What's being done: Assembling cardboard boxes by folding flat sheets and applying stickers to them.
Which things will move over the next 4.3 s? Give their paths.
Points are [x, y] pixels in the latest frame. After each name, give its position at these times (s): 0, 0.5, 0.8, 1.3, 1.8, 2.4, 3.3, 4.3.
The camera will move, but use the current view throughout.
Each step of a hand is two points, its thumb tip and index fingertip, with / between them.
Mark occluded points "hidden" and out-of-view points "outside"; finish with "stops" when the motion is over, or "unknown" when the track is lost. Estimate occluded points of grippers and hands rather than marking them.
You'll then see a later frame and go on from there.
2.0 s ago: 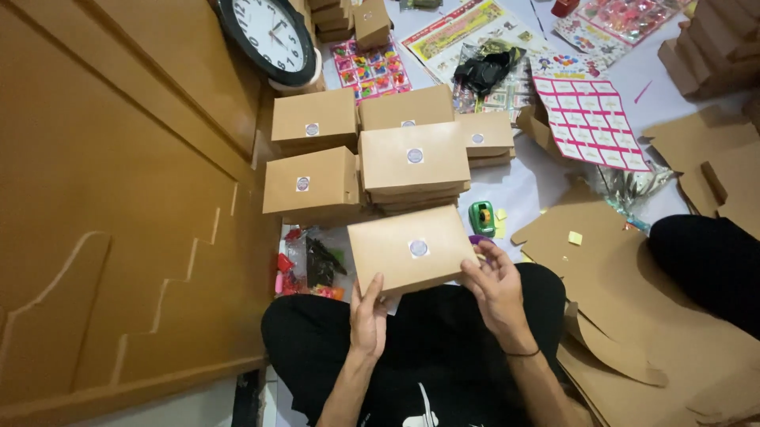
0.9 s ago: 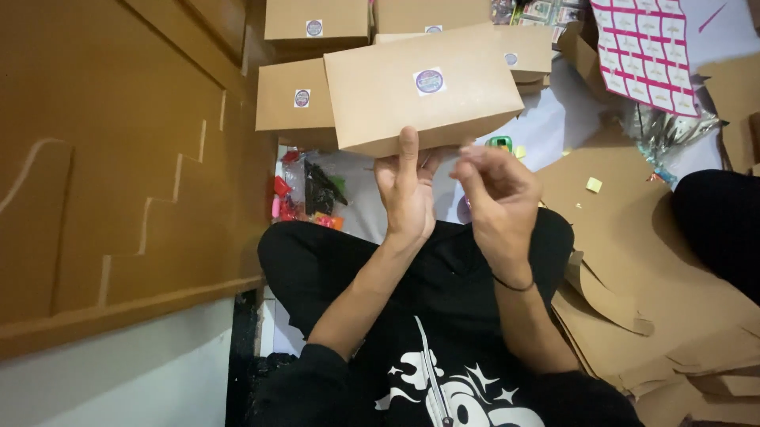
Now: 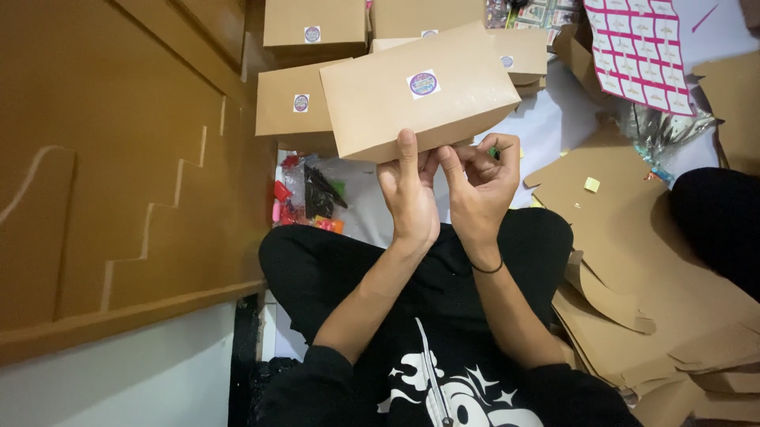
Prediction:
folded cardboard box with round sticker: [418, 93] [428, 94] [431, 93] [435, 89] [428, 128] [424, 175] [428, 171] [431, 158]
left hand: [410, 131]/[402, 125] [415, 138]/[408, 125] [417, 139]/[413, 125] [423, 140]/[410, 122] [409, 172]/[405, 149] [420, 219]/[398, 199] [378, 200]/[343, 183] [396, 177]/[353, 183]
right hand: [441, 145]/[478, 148] [441, 142]/[479, 149] [444, 139]/[482, 147] [449, 136]/[485, 153] [438, 183]/[459, 166] [488, 204]/[505, 160] [487, 215]/[516, 132] [469, 215]/[547, 131]

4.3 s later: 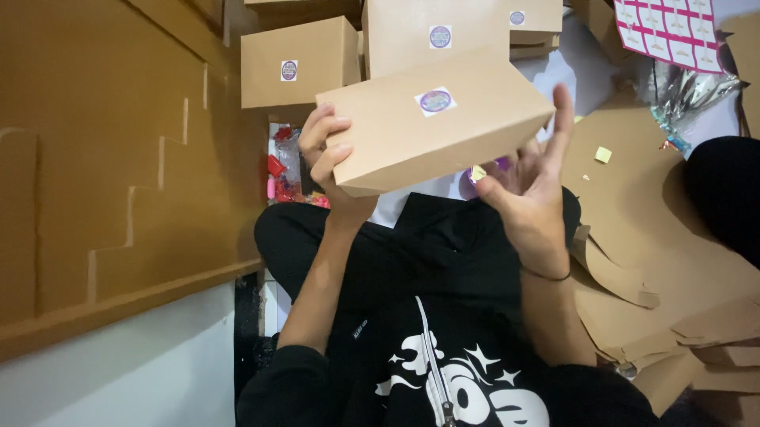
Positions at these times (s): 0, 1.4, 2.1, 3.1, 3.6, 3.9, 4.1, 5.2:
folded cardboard box with round sticker: [433, 122] [437, 105] [423, 87] [421, 89] [418, 87] [421, 88] [422, 90] [449, 114]
left hand: [395, 144]/[348, 150] [410, 175]/[384, 139] [409, 153]/[368, 122] [401, 155]/[373, 130] [401, 149]/[374, 126] [409, 156]/[369, 128] [411, 161]/[363, 129] [426, 186]/[381, 140]
right hand: [473, 184]/[562, 91] [447, 172]/[497, 117] [445, 143]/[450, 137] [444, 142]/[442, 152] [450, 162]/[451, 163] [446, 148]/[445, 152] [445, 147]/[446, 151] [465, 172]/[462, 173]

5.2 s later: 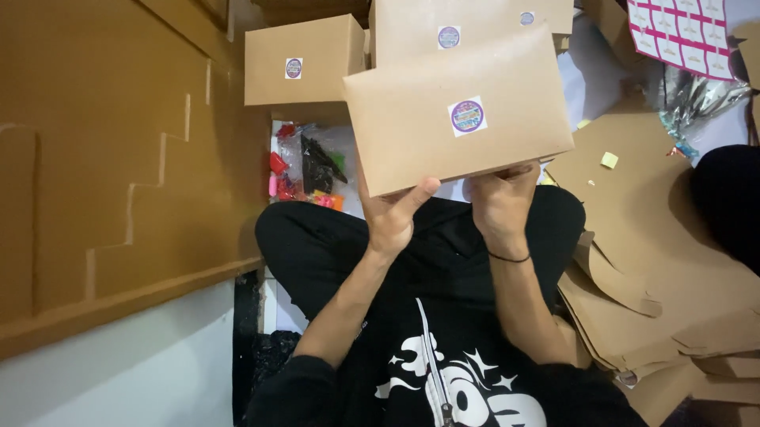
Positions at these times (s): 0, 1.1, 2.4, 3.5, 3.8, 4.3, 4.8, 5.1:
folded cardboard box with round sticker: [457, 111] [446, 144] [465, 212] [454, 106] [462, 26] [452, 17] [453, 32] [454, 24]
left hand: [432, 185]/[388, 137] [442, 205]/[423, 182] [404, 213]/[401, 129] [354, 72]/[374, 50] outside outside outside [364, 11]/outside
right hand: [472, 171]/[469, 172] [496, 179]/[539, 149] [534, 179]/[531, 81] [540, 100]/[550, 36] outside [528, 2]/outside outside [571, 5]/outside

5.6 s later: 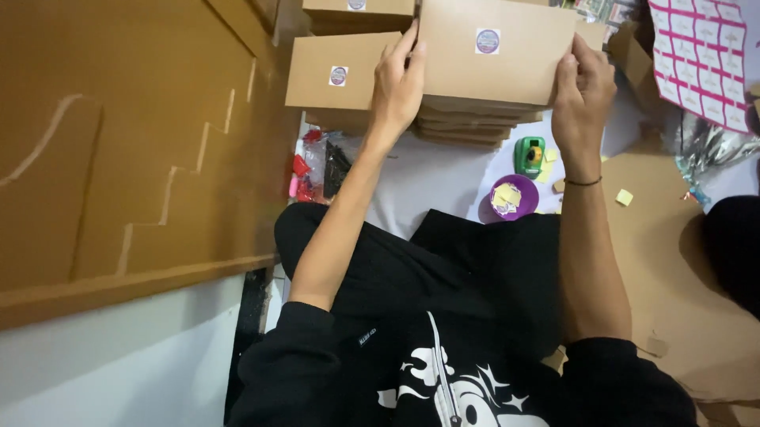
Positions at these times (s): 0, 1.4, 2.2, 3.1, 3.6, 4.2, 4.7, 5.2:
folded cardboard box with round sticker: [495, 50] [344, 56] [352, 51] stops
flat die-cut cardboard sheet: [677, 267] [677, 267] [677, 267] [677, 267] [677, 267] [677, 267] [708, 284] outside
left hand: [421, 47]/[417, 20] [292, 59]/[294, 54] [256, 90]/[254, 79] [318, 196]/[309, 199] [328, 217]/[316, 206] [323, 221]/[310, 211] stops
right hand: [566, 59]/[570, 36] [387, 104]/[381, 42] [468, 138]/[467, 109] [571, 226]/[593, 209] [643, 274]/[654, 313] [602, 281]/[623, 280] [628, 324]/[619, 302] outside

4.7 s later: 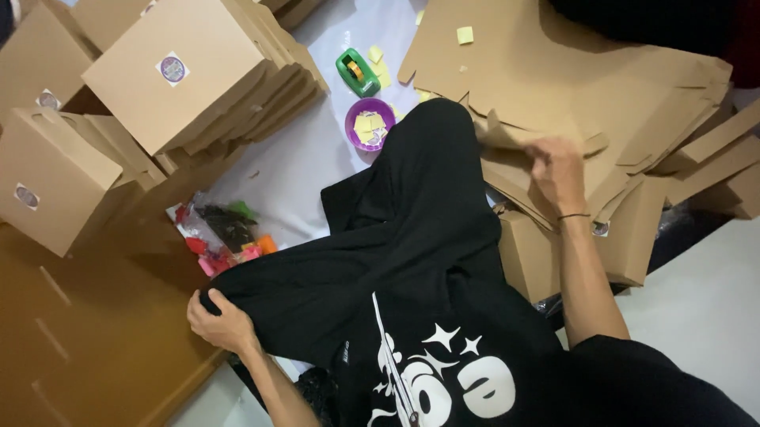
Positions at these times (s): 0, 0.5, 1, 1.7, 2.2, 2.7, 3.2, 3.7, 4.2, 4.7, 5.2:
flat die-cut cardboard sheet: [570, 77] [591, 63] [612, 84] [409, 64] [401, 38] [426, 85] [433, 102] [532, 57] [519, 61] stops
flat notched cardboard sheet: hidden hidden hidden [596, 117] [596, 117] [620, 116] [552, 144] [460, 182] [328, 236] [312, 259] [298, 274]
left hand: [211, 293]/[200, 293] [211, 295]/[198, 294] [297, 243]/[328, 223] [370, 109]/[368, 91] [380, 86]/[372, 80] [387, 118]/[375, 104] [374, 144]/[380, 127] [489, 99]/[479, 101] [262, 248]/[293, 232] [266, 288]/[276, 279] [231, 316]/[244, 308]
right hand: [540, 159]/[520, 144] [707, 90]/[705, 72] [715, 134]/[732, 150] [638, 143]/[637, 132] [479, 123]/[519, 96] [536, 98]/[545, 95] unknown

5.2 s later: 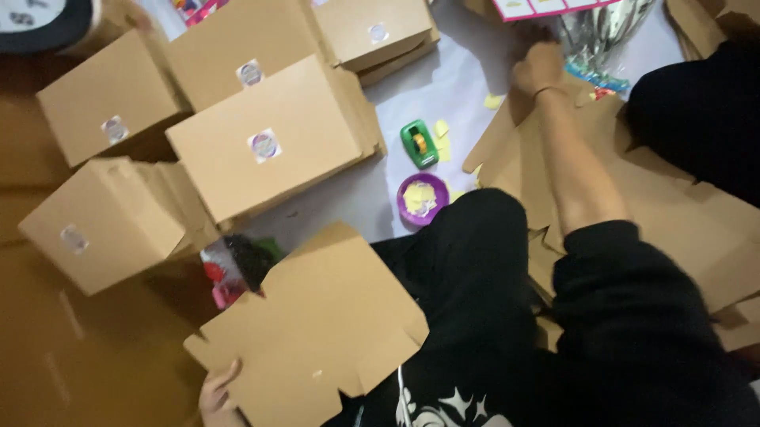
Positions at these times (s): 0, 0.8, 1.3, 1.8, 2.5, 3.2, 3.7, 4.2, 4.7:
flat notched cardboard sheet: [311, 332] [305, 323] [306, 327] [308, 330] [311, 335] [302, 386] outside outside outside
purple toy with small wrapped trinket: hidden hidden [588, 91] [588, 91] [562, 93] [417, 202] [169, 326] [222, 258] [222, 258]
clear bag of colorful toys: [241, 266] [241, 266] [241, 266] [241, 266] [241, 266] [241, 266] [241, 266] [217, 267] [243, 251]
left hand: [233, 365]/[248, 357] [227, 359]/[240, 340] [229, 361]/[239, 350] [234, 363]/[240, 344] [232, 367]/[236, 356] outside outside outside outside
right hand: [524, 66]/[530, 44] [567, 60]/[572, 64] [532, 65]/[550, 67] [540, 61]/[543, 52] [553, 90]/[575, 99] [424, 195]/[416, 196] [179, 317]/[176, 314] [231, 302]/[210, 287] [257, 292]/[249, 289]

